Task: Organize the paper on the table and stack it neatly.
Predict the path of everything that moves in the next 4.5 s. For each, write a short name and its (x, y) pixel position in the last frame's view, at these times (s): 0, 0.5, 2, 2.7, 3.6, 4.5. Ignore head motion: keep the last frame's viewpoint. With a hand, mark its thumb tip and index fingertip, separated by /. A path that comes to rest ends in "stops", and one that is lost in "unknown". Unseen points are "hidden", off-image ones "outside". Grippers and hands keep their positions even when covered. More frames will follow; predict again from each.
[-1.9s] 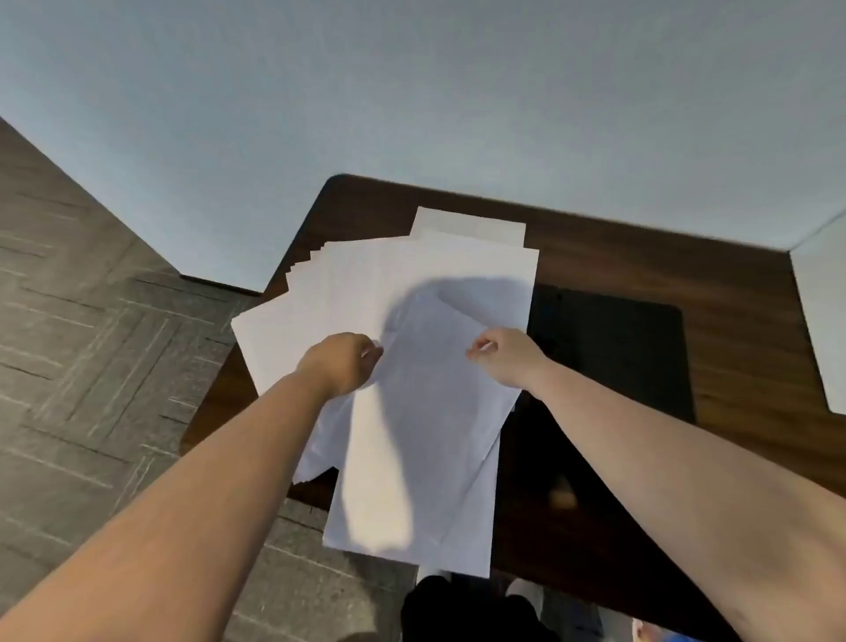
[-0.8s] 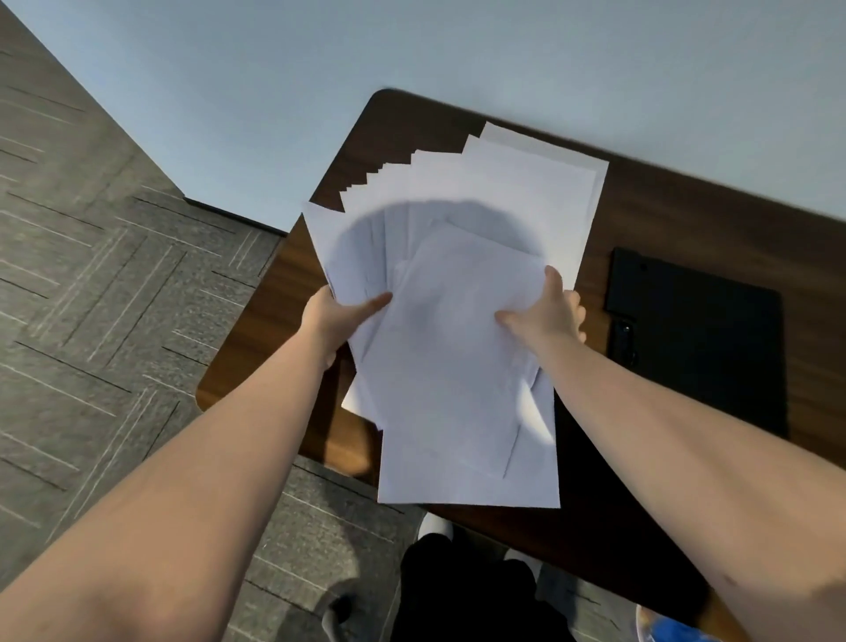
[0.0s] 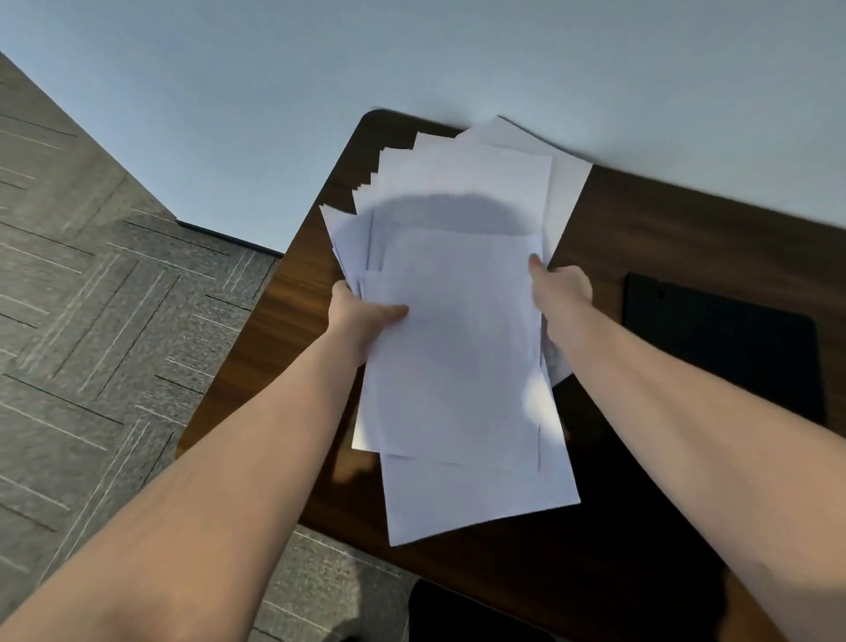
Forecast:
stack of white paper: (456, 324) (457, 316) (481, 90) outside (495, 149) (510, 132)
left hand: (413, 306)/(369, 287) (406, 293)/(389, 275) (408, 110)/(395, 109) (387, 32)/outside (456, 126)/(413, 124) (371, 10)/(399, 63)
right hand: (531, 249)/(542, 278) (555, 227)/(537, 231) (529, 160)/(524, 138) (577, 50)/(596, 15) (543, 143)/(564, 98) (546, 128)/(553, 89)

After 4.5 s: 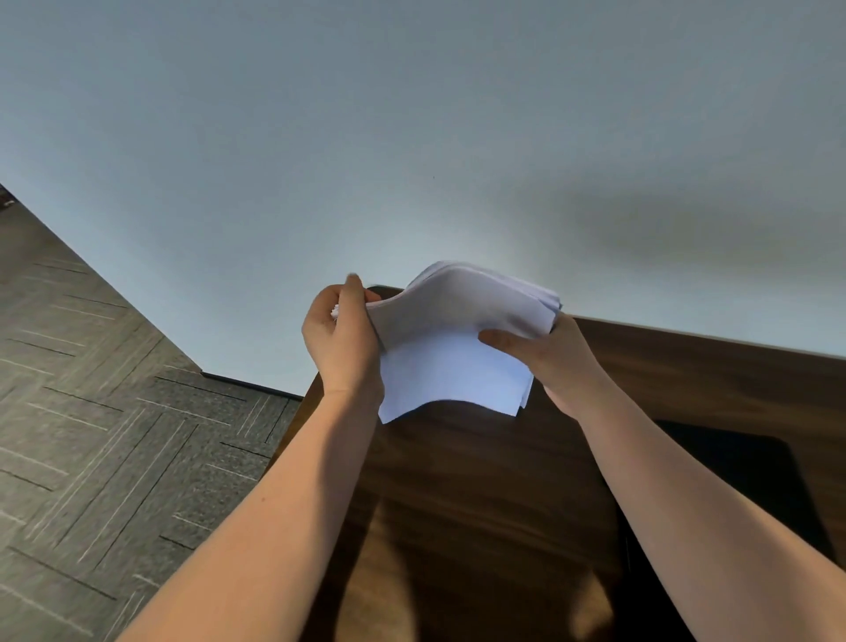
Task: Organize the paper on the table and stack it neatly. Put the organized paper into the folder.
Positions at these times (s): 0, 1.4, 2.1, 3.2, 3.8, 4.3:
stack of white paper: (452, 342) (447, 350) (530, 431) outside outside outside
black clip folder: (727, 490) (727, 490) (727, 490) (727, 490) outside outside
left hand: (350, 278)/(369, 307) (406, 323)/(394, 322) (490, 341)/(482, 350) (754, 557)/(729, 538) outside/(751, 572) outside/(691, 589)
right hand: (478, 337)/(486, 300) (483, 344)/(489, 317) (570, 373)/(561, 353) outside outside outside

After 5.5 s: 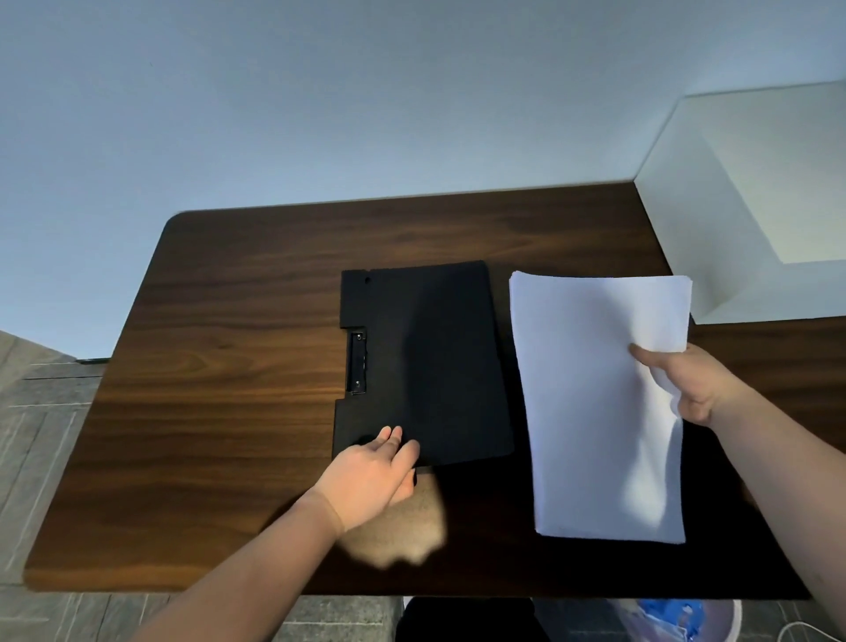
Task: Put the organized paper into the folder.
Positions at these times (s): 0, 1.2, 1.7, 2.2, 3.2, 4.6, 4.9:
stack of white paper: (603, 404) (584, 397) (513, 365) (469, 349) (446, 350) (422, 344) (424, 346)
black clip folder: (423, 360) (415, 355) (390, 318) (329, 342) (306, 335) stops
left hand: (408, 470)/(403, 451) (483, 364)/(454, 351) (362, 265)/(358, 278) (213, 334)/(152, 295) (346, 318)/(340, 325) (341, 328)/(358, 313) (355, 327)/(365, 310)
right hand: (626, 342)/(624, 332) (615, 334)/(617, 334) (534, 301)/(544, 300) (478, 290)/(486, 288) (461, 285)/(464, 285) (429, 275)/(438, 276) (430, 275)/(441, 277)

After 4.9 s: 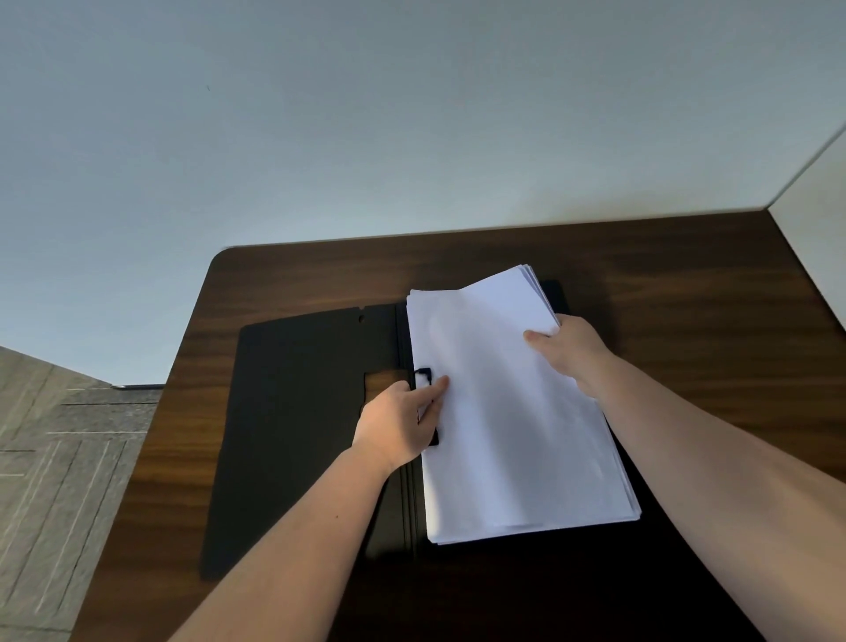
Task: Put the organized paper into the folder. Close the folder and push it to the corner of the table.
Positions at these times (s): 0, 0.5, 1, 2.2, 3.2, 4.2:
stack of white paper: (509, 408) (509, 402) (528, 396) (528, 396) (575, 374) (689, 323)
black clip folder: (394, 426) (394, 426) (399, 429) (615, 443) (623, 384) (752, 306)
left hand: (437, 394)/(446, 370) (440, 391)/(439, 355) (320, 404)/(230, 426) (572, 268)/(530, 306) (512, 376)/(508, 374) (642, 304)/(632, 281)
right hand: (528, 331)/(535, 329) (549, 327)/(574, 287) (575, 333)/(581, 308) (635, 376)/(645, 349) (665, 373)/(682, 338) (781, 301)/(791, 279)

